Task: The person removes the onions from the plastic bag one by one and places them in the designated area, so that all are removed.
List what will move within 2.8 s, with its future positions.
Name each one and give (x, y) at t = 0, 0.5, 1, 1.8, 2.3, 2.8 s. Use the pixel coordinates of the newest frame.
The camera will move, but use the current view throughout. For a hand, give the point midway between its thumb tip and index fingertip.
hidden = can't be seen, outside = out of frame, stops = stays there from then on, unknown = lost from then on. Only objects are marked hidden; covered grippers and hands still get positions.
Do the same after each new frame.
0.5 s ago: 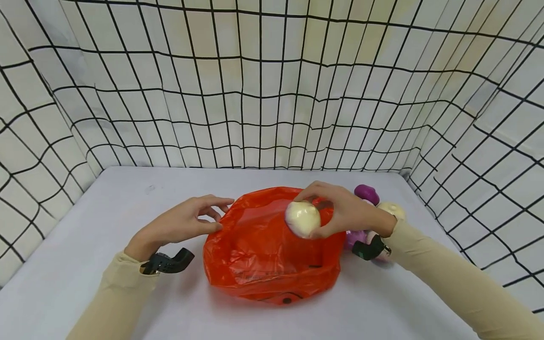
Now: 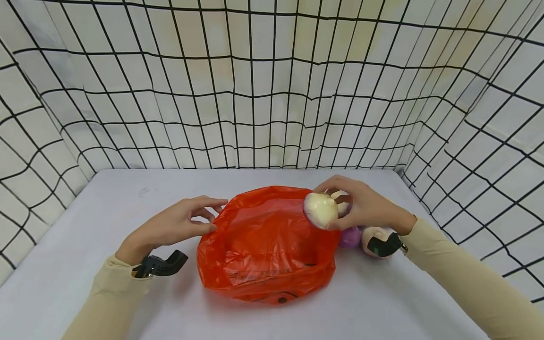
pale peeled onion: (320, 210) (339, 209) (356, 212) (381, 217) (399, 221) (408, 228)
right hand: (310, 211) (328, 209) (345, 209) (369, 217) (385, 220) (394, 227)

